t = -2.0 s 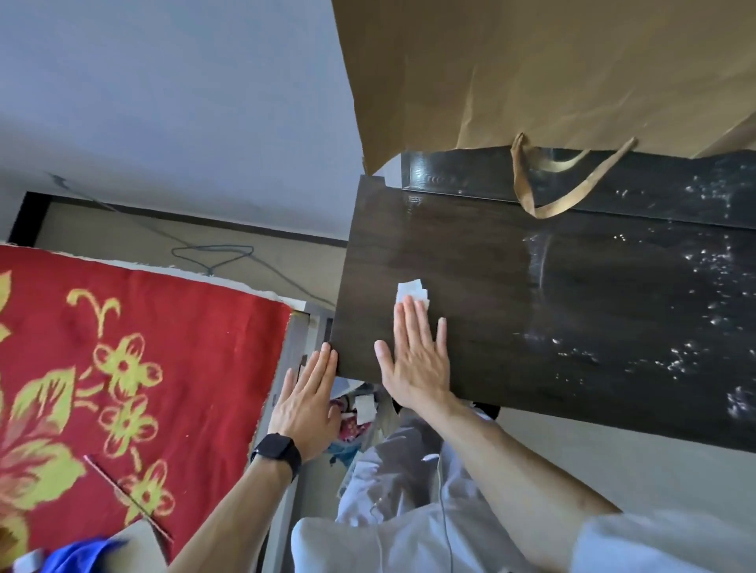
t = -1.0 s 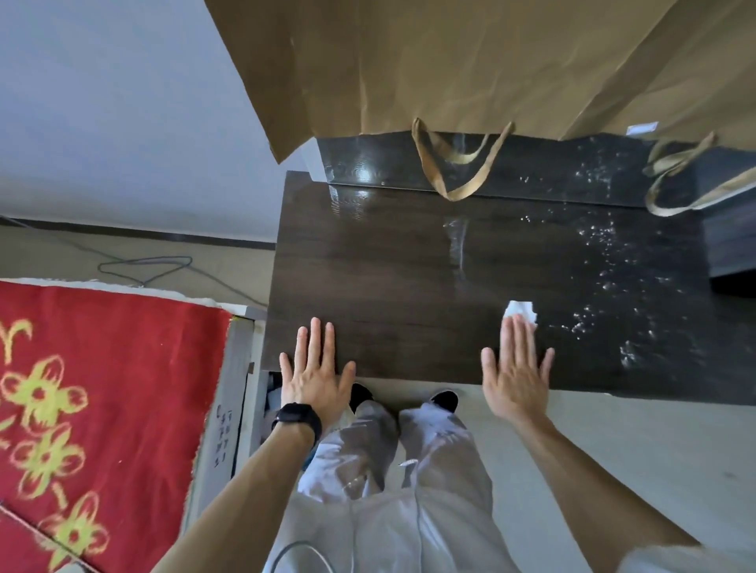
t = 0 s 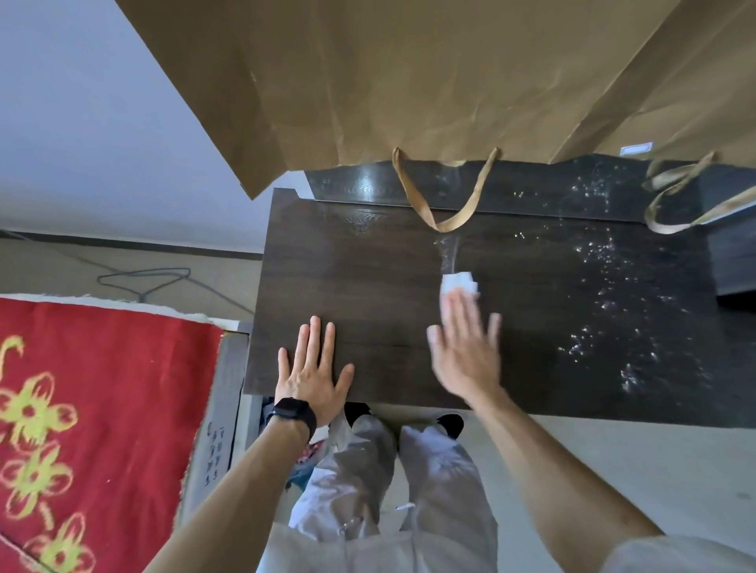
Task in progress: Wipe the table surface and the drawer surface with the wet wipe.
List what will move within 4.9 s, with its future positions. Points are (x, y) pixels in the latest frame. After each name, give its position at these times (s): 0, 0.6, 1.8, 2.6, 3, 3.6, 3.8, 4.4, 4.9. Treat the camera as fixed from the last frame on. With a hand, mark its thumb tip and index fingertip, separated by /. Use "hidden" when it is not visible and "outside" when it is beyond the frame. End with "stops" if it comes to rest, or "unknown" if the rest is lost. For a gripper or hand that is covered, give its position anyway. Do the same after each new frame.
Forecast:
white wet wipe: (458, 285) (495, 248) (621, 226) (507, 254) (591, 247) (317, 255) (223, 361) (392, 327) (517, 325)
left hand: (348, 360)/(324, 321) (352, 342)/(329, 304) (466, 318)/(434, 278) (478, 318)/(439, 275) (372, 376)/(338, 339) (260, 422)/(239, 383) (234, 444)/(206, 401) (316, 390)/(297, 356) (424, 384)/(415, 343)
right hand: (438, 328)/(453, 296) (467, 284)/(486, 259) (584, 250)/(612, 232) (500, 301)/(507, 264) (548, 281)/(572, 260) (309, 301)/(321, 266) (242, 406)/(230, 368) (374, 372)/(392, 337) (488, 359)/(515, 332)

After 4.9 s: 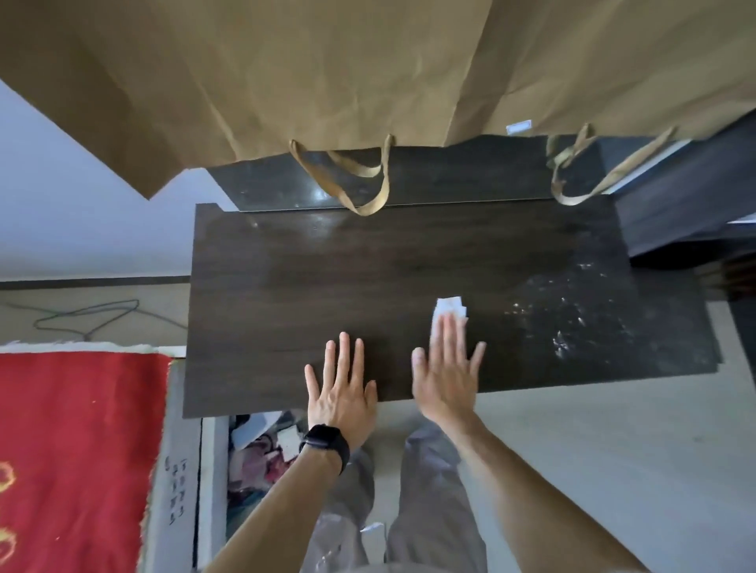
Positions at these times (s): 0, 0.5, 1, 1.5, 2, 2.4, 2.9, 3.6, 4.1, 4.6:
white wet wipe: (450, 308) (485, 276) (544, 233) (624, 236) (610, 213) (607, 232) (647, 280) (655, 317) (513, 327) (472, 332)
left hand: (368, 380)/(356, 340) (406, 356)/(381, 327) (451, 320)/(420, 292) (454, 320)/(422, 292) (455, 322)/(422, 294) (457, 321)/(423, 293) (456, 322)/(421, 293) (457, 330)/(424, 296) (443, 370)/(435, 337) (432, 372)/(426, 336)
right hand: (426, 346)/(449, 316) (464, 318)/(483, 286) (521, 269)/(540, 243) (582, 252)/(613, 247) (577, 238)/(602, 223) (570, 258)/(593, 241) (616, 306)/(642, 288) (625, 342)/(644, 325) (506, 372)/(514, 336) (456, 377)/(469, 342)

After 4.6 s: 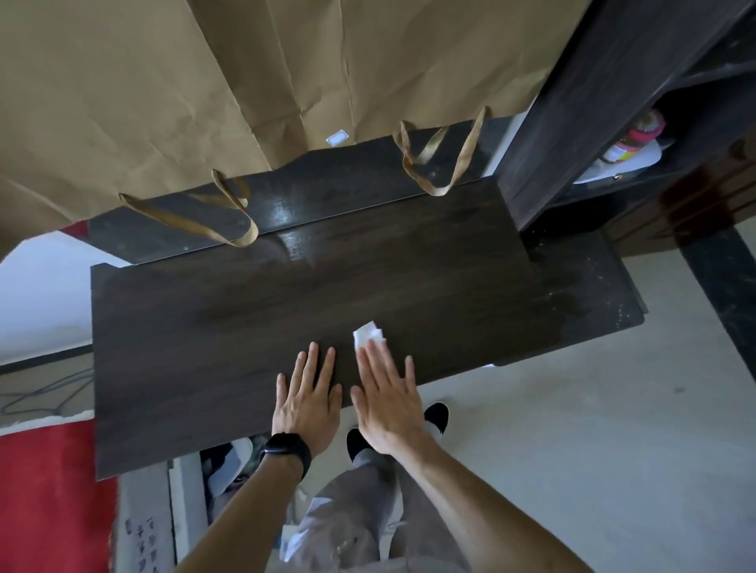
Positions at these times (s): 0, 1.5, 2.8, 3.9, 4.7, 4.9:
white wet wipe: (369, 336) (179, 338) (544, 296) (545, 334) (529, 330) (527, 329)
left hand: (335, 383)/(327, 349) (192, 443)/(170, 419) (487, 336)/(478, 306) (543, 307)/(537, 277) stops
right hand: (357, 384)/(368, 346) (207, 374)/(194, 346) (527, 331)/(539, 305) (544, 317)/(529, 305) (542, 357)/(533, 330) (541, 353)/(529, 327)

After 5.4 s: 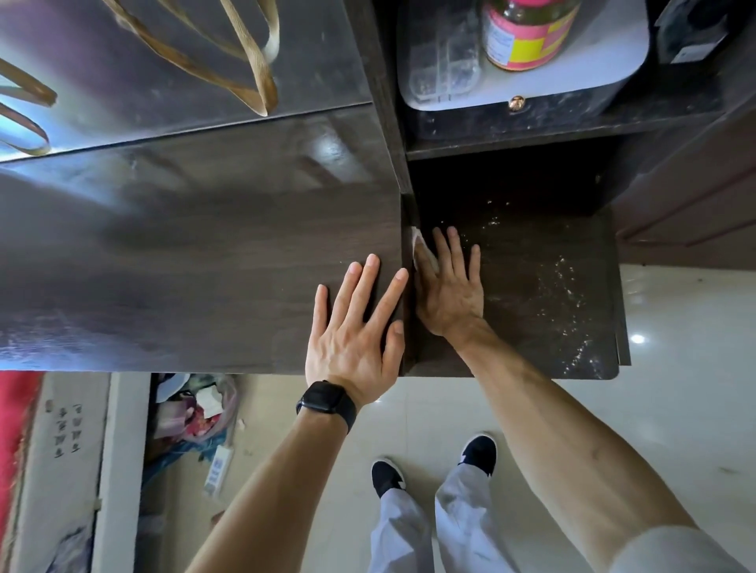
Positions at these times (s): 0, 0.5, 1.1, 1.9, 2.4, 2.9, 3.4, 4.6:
white wet wipe: (419, 246) (470, 268) (514, 289) (462, 245) (531, 180) (547, 278) (608, 245) (621, 312)
left hand: (393, 321)/(395, 272) (392, 321)/(394, 272) (391, 321)/(394, 272) (405, 252)/(378, 199) stops
right hand: (413, 288)/(424, 237) (462, 297)/(482, 259) (500, 335)/(518, 298) (447, 289)/(464, 251) (496, 210)/(538, 183) (498, 306)/(550, 284) (549, 263)/(612, 253) (567, 321)/(628, 321)

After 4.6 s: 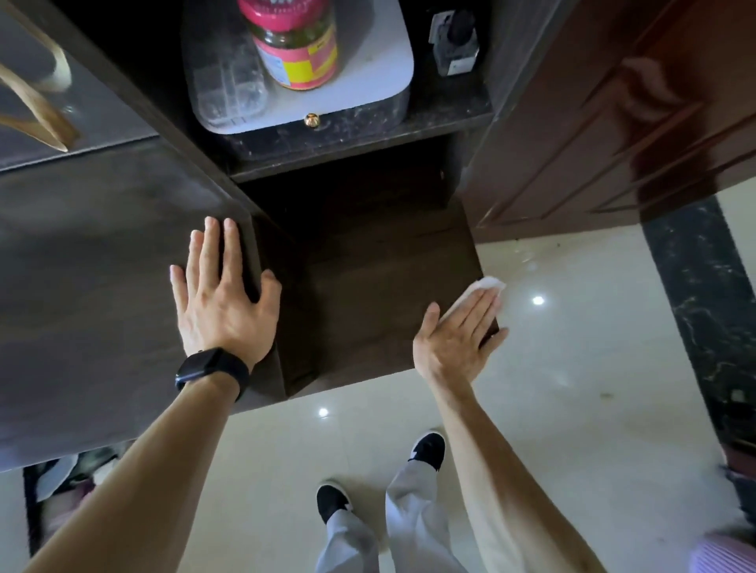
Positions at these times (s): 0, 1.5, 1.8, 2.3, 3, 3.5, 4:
white wet wipe: (482, 288) (309, 307) (472, 264) (458, 241) (447, 231) (347, 194) (435, 290)
right hand: (442, 305)/(489, 295) (320, 351)/(318, 311) (437, 295)/(474, 272) (430, 274)/(462, 250) (422, 267)/(453, 241) (337, 233)/(357, 198) (395, 329)/(436, 298)

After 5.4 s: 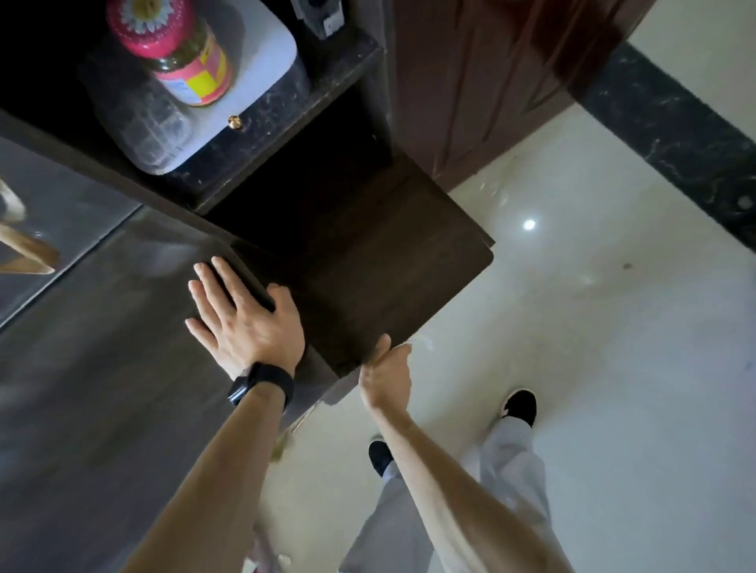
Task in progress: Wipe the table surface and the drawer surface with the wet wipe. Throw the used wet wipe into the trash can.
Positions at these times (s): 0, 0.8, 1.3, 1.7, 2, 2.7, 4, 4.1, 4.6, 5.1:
white wet wipe: (344, 385) (367, 348) (328, 397) (380, 429) (499, 467) hidden hidden hidden hidden hidden
left hand: (269, 288)/(213, 262) (289, 380)/(263, 327) (285, 384)/(264, 333) (288, 386)/(264, 337) (344, 448)/(333, 386) outside unknown
right hand: (385, 331)/(391, 344) (398, 384)/(385, 346) (336, 443)/(328, 417) (409, 448)/(385, 426) (562, 485)/(515, 465) unknown

